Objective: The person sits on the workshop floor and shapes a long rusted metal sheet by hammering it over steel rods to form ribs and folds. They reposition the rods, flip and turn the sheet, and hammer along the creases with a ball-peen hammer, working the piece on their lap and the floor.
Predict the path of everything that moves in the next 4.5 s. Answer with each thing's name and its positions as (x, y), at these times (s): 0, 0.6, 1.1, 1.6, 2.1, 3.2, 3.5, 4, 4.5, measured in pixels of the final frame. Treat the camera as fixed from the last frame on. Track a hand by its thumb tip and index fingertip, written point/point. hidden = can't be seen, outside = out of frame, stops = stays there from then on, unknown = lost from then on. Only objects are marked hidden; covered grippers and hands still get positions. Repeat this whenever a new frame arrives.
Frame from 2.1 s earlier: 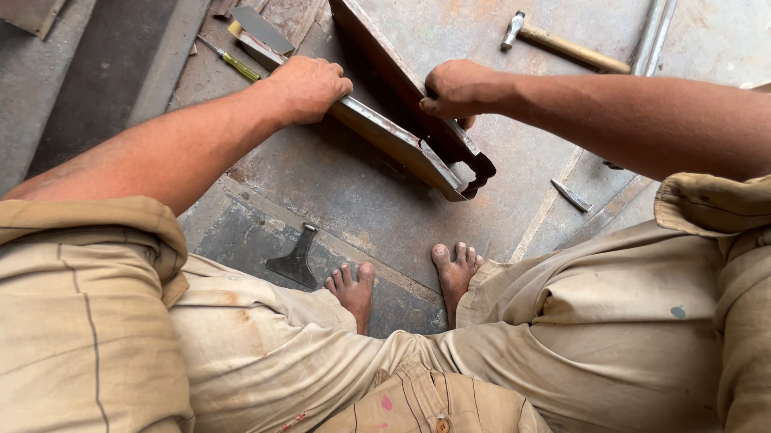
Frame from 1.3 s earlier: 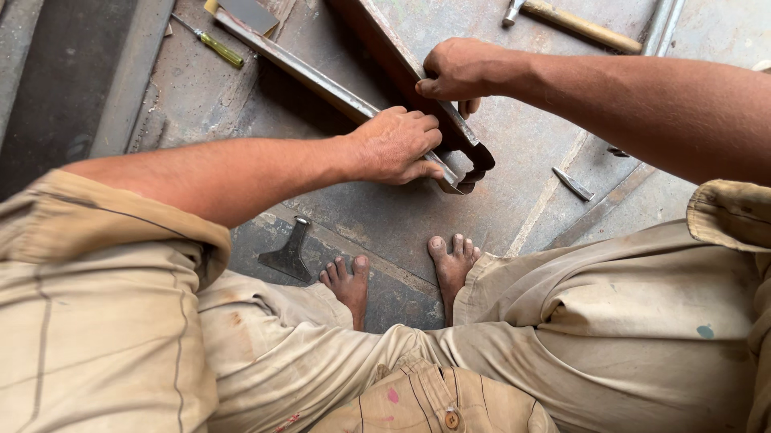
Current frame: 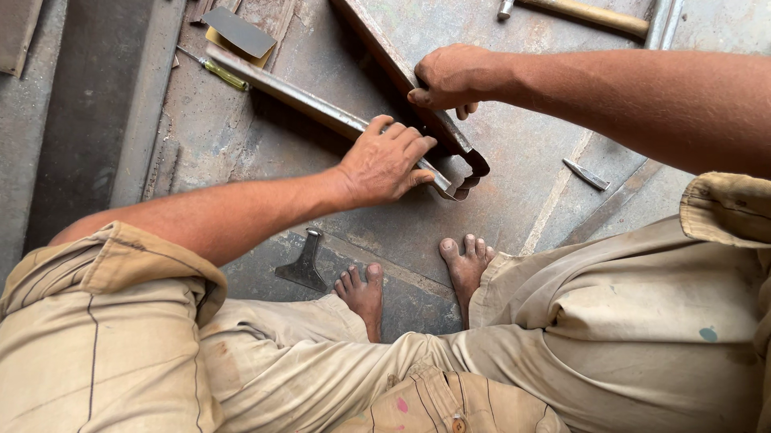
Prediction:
long rusted metal sheet with ribs: (404, 102) (403, 103) (387, 82) outside outside (394, 105) (385, 104) (342, 60) (344, 88)
left hand: (432, 182)/(423, 148) (429, 207)/(418, 168) (429, 173)/(414, 140) outside outside (341, 111)/(312, 60) (331, 84)/(323, 80) (306, 91)/(301, 83) (303, 138)/(308, 127)
right hand: (414, 94)/(440, 94) (412, 108)/(442, 104) (411, 86)/(406, 28) outside outside (400, 42)/outside (417, 70)/(419, 27) (420, 31)/(412, 22) (428, 54)/(406, 48)

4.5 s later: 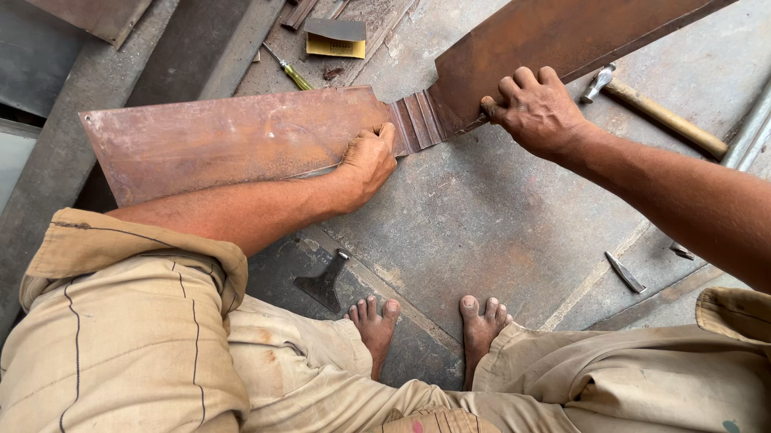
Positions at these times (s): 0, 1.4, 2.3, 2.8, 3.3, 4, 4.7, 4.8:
long rusted metal sheet with ribs: (416, 121) (418, 130) (426, 136) (423, 135) (427, 131) (428, 127) (431, 134) (432, 139)
ball-peen hammer with wooden handle: (657, 113) (657, 113) (657, 113) (657, 113) (657, 113) (657, 113) (644, 147) (647, 150)
left hand: (362, 157)/(369, 148) (361, 177)/(375, 159) (424, 135)/(391, 147) (423, 140)/(389, 144) (417, 151)/(398, 131) (419, 165)/(446, 140) (419, 172)/(447, 136) (419, 171)/(448, 135)
right hand: (507, 113)/(487, 101) (529, 114)/(494, 113) (517, 132)/(494, 118) (508, 139)/(491, 117) (508, 130)/(490, 111) (531, 118)/(528, 87) (635, 164)/(640, 153) (646, 168)/(648, 154)

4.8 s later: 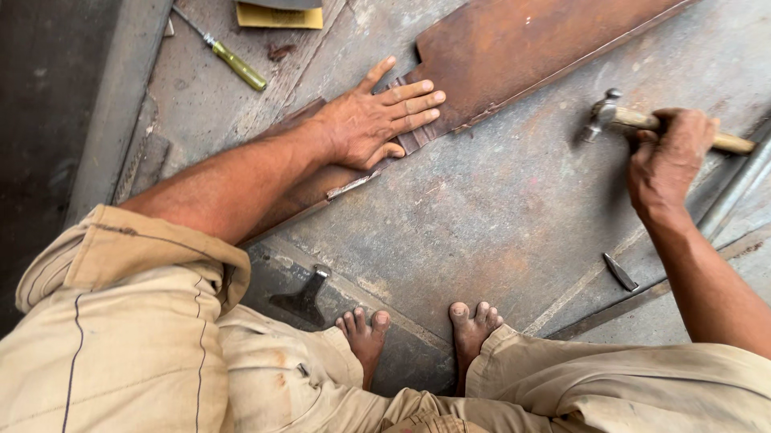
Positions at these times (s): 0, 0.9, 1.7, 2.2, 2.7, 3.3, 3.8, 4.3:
long rusted metal sheet with ribs: (416, 118) (416, 116) (413, 128) (414, 131) (414, 120) (406, 104) (400, 104) (396, 120)
ball-peen hammer with wooden handle: (663, 126) (638, 150) (502, 172) (461, 165) (480, 172) (488, 175) (451, 147) (446, 139)
left hand: (402, 158)/(435, 112) (402, 154)/(435, 112) (399, 163)/(433, 93) (398, 163)/(434, 96) (397, 159)/(434, 91) (393, 153)/(423, 68) (383, 146)/(417, 67) (381, 159)/(419, 79)
right hand: (655, 142)/(661, 128) (610, 157)/(622, 145) (487, 189)/(496, 164) (473, 194)/(481, 162) (482, 201)/(490, 192) (483, 211)/(488, 207) (460, 177)/(468, 174) (452, 179)/(464, 183)

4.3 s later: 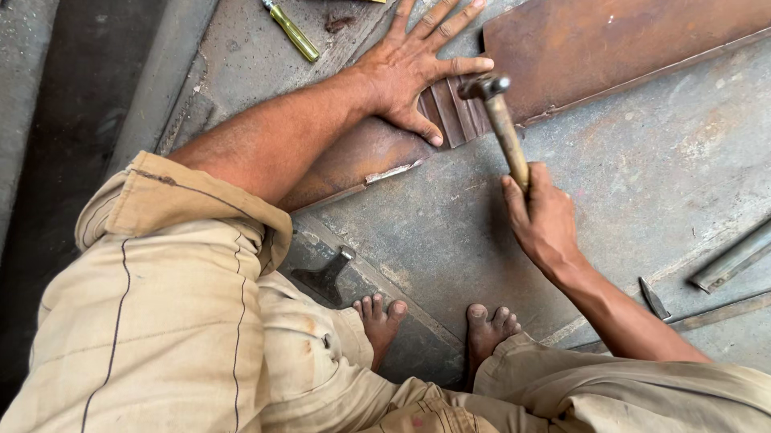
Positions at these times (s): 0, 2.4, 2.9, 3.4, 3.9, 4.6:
long rusted metal sheet with ribs: (455, 111) hidden (458, 75) (460, 76) (462, 74) (449, 75)
ball-peen hammer with wooden handle: (507, 138) (492, 128) (498, 116) (520, 86) (531, 146) (512, 122)
right hand: (506, 184)/(519, 190) (503, 169)/(524, 171) (505, 163)/(522, 171) (515, 146)/(526, 158) (516, 187)/(535, 196) (509, 180)/(523, 183)

